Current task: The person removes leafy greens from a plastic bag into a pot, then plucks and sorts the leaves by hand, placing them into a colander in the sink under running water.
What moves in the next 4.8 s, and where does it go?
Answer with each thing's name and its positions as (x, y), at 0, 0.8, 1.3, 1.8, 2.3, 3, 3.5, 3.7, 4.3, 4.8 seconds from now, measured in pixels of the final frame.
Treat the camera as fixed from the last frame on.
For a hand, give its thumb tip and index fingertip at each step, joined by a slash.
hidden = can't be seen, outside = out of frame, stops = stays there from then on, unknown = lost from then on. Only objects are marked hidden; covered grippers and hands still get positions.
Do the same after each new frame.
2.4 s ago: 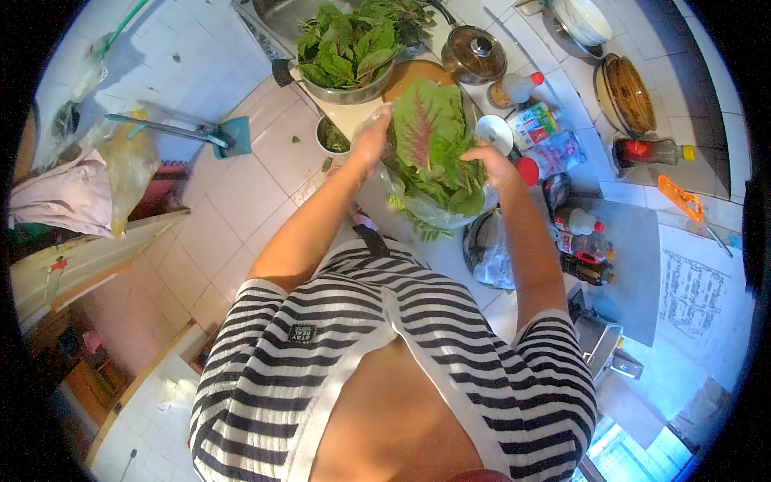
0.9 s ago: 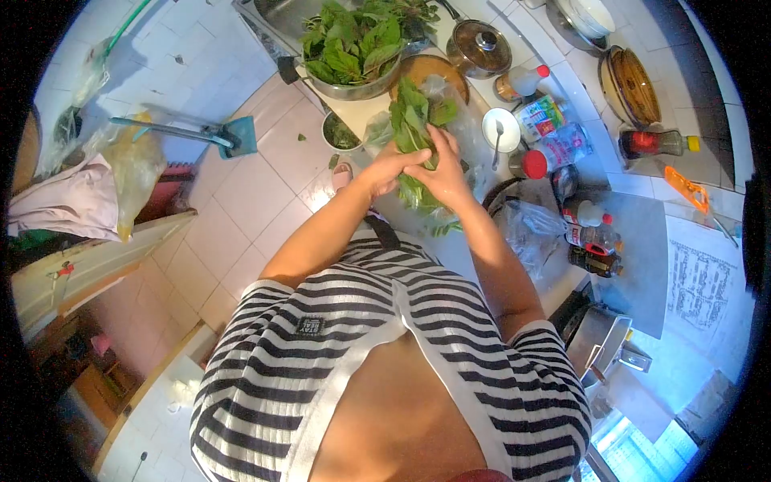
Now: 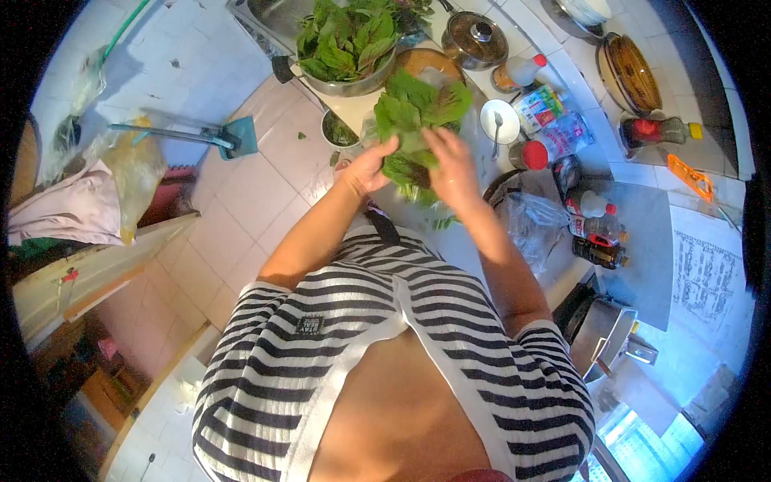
bunch of leafy greens: (418, 127) (408, 131) (396, 121) (384, 61) (345, 33) (348, 41) (345, 37) (341, 39) (360, 32) (354, 38)
left hand: (400, 142)/(413, 137) (376, 143)/(391, 138) (363, 131)/(386, 128) (357, 59)/(371, 55) (326, 38)/(327, 46) (316, 57)/(323, 53) (310, 42)/(320, 42) (319, 42)/(328, 42) (308, 39)/(307, 40) (325, 60)/(332, 51)
right hand: (436, 166)/(432, 129) (484, 137)/(481, 128) (422, 169)/(424, 157) (407, 62)/(411, 57) (365, 39)/(369, 33) (382, 31)/(400, 29) (377, 25)/(382, 25) (334, 57)/(358, 40) (390, 34)/(388, 42) (373, 48)/(380, 43)

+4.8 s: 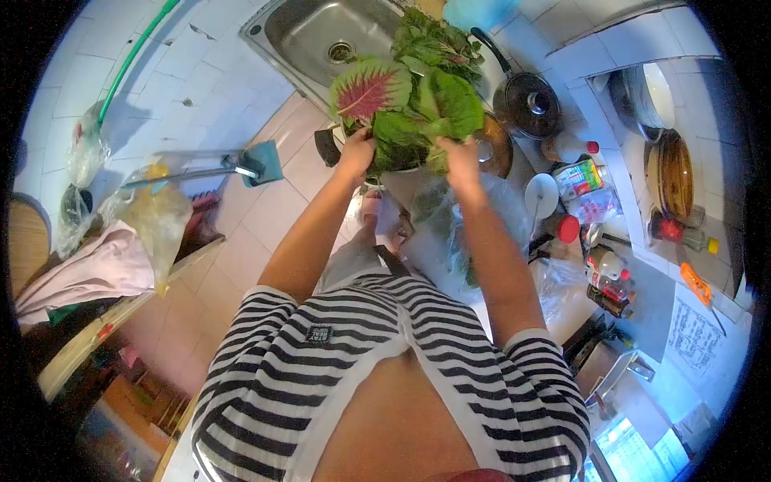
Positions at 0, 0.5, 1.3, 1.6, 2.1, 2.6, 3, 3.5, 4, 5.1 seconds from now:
clear plastic bag: (470, 231) (470, 231) (470, 231) (485, 239) (483, 247) (486, 270) (499, 266) (488, 263) (476, 226) (476, 226)
bunch of leafy greens: hidden hidden hidden hidden hidden (480, 261) (489, 248) (519, 249) (528, 217) (411, 109)
left hand: (378, 143)/(383, 129) (363, 154)/(340, 121) (383, 119)/(375, 109) (480, 262)/(491, 256) (452, 236)/(459, 219) (509, 234)/(494, 208) (508, 234)/(496, 208) (494, 205)/(480, 200) (471, 203)/(483, 193) (406, 147)/(388, 99)
right hand: (435, 140)/(440, 131) (454, 128)/(462, 113) (474, 140)/(471, 135) (480, 252)/(493, 238) (483, 239)/(487, 225) (495, 252)/(488, 226) (480, 262)/(472, 249) (542, 259)/(540, 244) (548, 236)/(538, 217) (446, 103)/(431, 100)

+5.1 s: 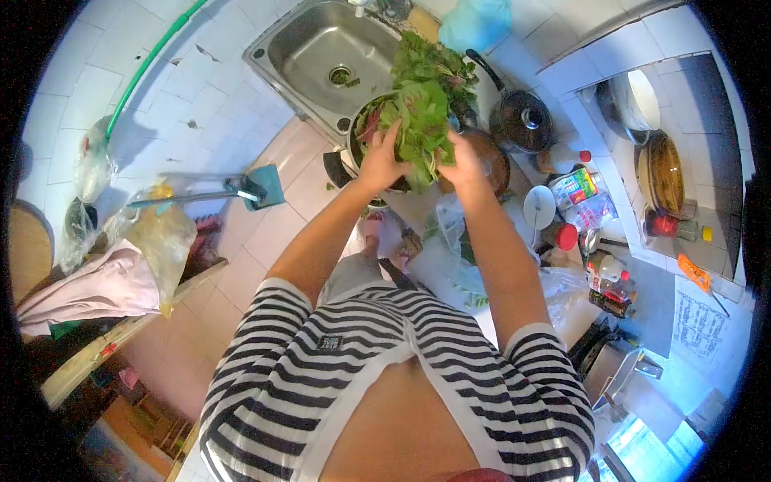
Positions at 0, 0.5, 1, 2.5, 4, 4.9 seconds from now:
clear plastic bag: (460, 235) (460, 235) (460, 235) (460, 235) (491, 237) (485, 244)
bunch of leafy greens: (416, 130) (399, 142) (395, 145) (396, 140) stops
left hand: (412, 166)/(393, 121) (395, 138)/(382, 123) (368, 136)/(370, 136) (371, 136)/(373, 135) (449, 251)/(469, 226) (449, 255)/(468, 227)
right hand: (447, 124)/(433, 121) (412, 147)/(413, 132) (414, 158)/(418, 148) (430, 159)/(433, 142) (490, 255)/(488, 230) (492, 257)/(490, 252)

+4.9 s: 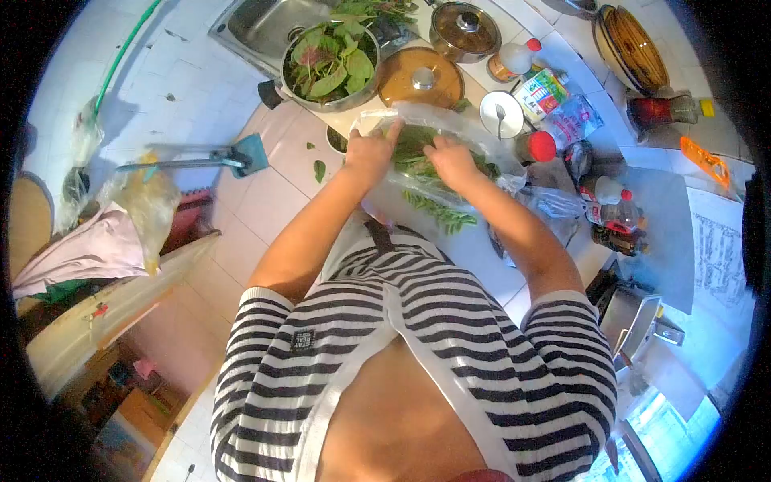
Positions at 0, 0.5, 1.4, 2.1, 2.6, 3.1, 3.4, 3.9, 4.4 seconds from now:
clear plastic bag: (434, 151) (441, 161) (419, 143) (419, 143) (419, 143) (419, 143) (419, 143) (444, 155) (441, 173)
bunch of leafy greens: (428, 154) (456, 133) (399, 28) (348, 61) (348, 60) (342, 62) (330, 59) stops
left hand: (378, 153)/(395, 121) (390, 150)/(401, 120) (340, 90)/(345, 82) (312, 94)/(311, 88) (283, 77)/(279, 76) (334, 81)/(336, 66) (314, 75)/(310, 53) (423, 209)/(431, 200) (411, 212)/(412, 208)
right hand: (437, 158)/(434, 153) (482, 144)/(476, 128) (395, 39)/(381, 36) (366, 52)/(367, 53) (382, 49)/(380, 55) (344, 71)/(352, 62) (337, 47)/(351, 39) (462, 201)/(458, 196) (465, 184)/(458, 161)

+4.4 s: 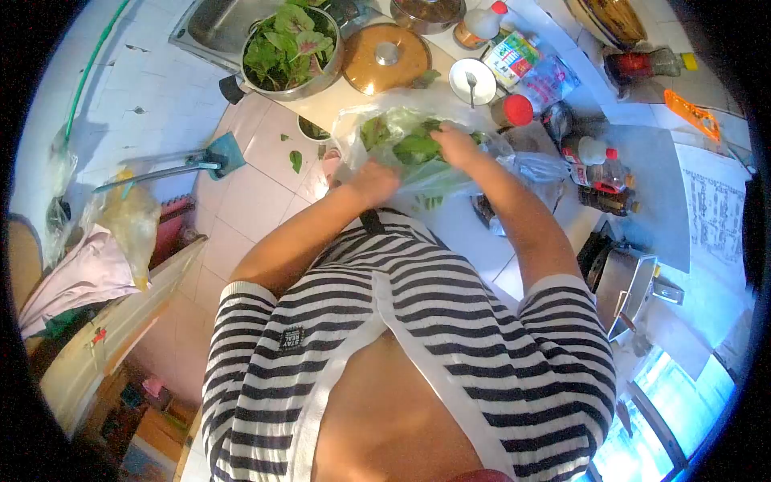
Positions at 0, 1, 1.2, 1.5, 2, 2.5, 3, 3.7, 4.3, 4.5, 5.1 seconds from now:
clear plastic bag: (416, 147) (401, 164) (391, 156) (391, 156) (391, 156) (391, 156) (391, 156) (388, 135) (380, 149) (384, 178) (384, 178)
bunch of leafy greens: (416, 142) (412, 101) (340, 31) (298, 28) (302, 37) (293, 35) (285, 50) stops
bunch of leafy greens: hidden hidden hidden hidden hidden hidden hidden (446, 160) (413, 152) (421, 150) (367, 142)
left hand: (387, 190)/(387, 185) (350, 99)/(354, 88) (312, 40)/(310, 37) (238, 39)/(251, 40) (245, 47)/(243, 39) (255, 40)/(254, 44) (252, 53)/(255, 39) (312, 131)/(309, 117) (342, 113)/(328, 100) (357, 141)/(348, 129) (361, 130)/(359, 111)
right hand: (441, 155)/(431, 133) (417, 118)/(402, 93) (326, 64)/(325, 42) (318, 18)/(315, 28) (332, 2)/(317, 5) (299, 20)/(310, 26) (286, 50)/(292, 20) (419, 164)/(421, 162) (422, 153)/(425, 141) (429, 145)/(429, 133) (414, 130)/(403, 124)

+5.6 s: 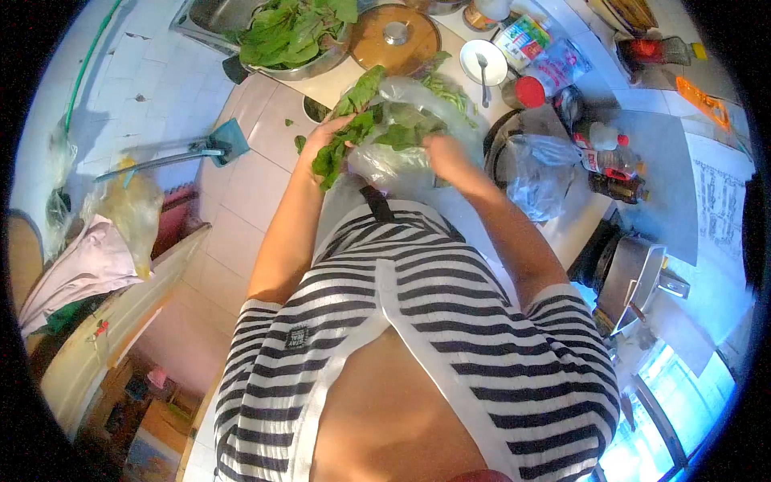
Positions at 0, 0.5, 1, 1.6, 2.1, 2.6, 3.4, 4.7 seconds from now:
clear plastic bag: (407, 135) (428, 139) (434, 135) (426, 132) (426, 132) (419, 129) (409, 126) (394, 121)
bunch of leafy greens: (347, 127) (367, 129) (356, 136) (390, 124) (383, 117) (351, 139) (336, 101) (326, 114)
left hand: (349, 118)/(361, 113) (372, 115)/(379, 113) (365, 118)/(375, 123) (388, 111)/(398, 115) (379, 103)/(391, 105) (355, 110)/(363, 109) (342, 93)/(352, 100) (327, 105)/(336, 110)
right hand: (430, 155)/(432, 148) (481, 114)/(478, 109) (458, 135)/(464, 134) (424, 138)/(427, 124) (444, 140)/(447, 129) (442, 128)/(445, 123) (417, 120)/(417, 109) (446, 148)/(440, 132)

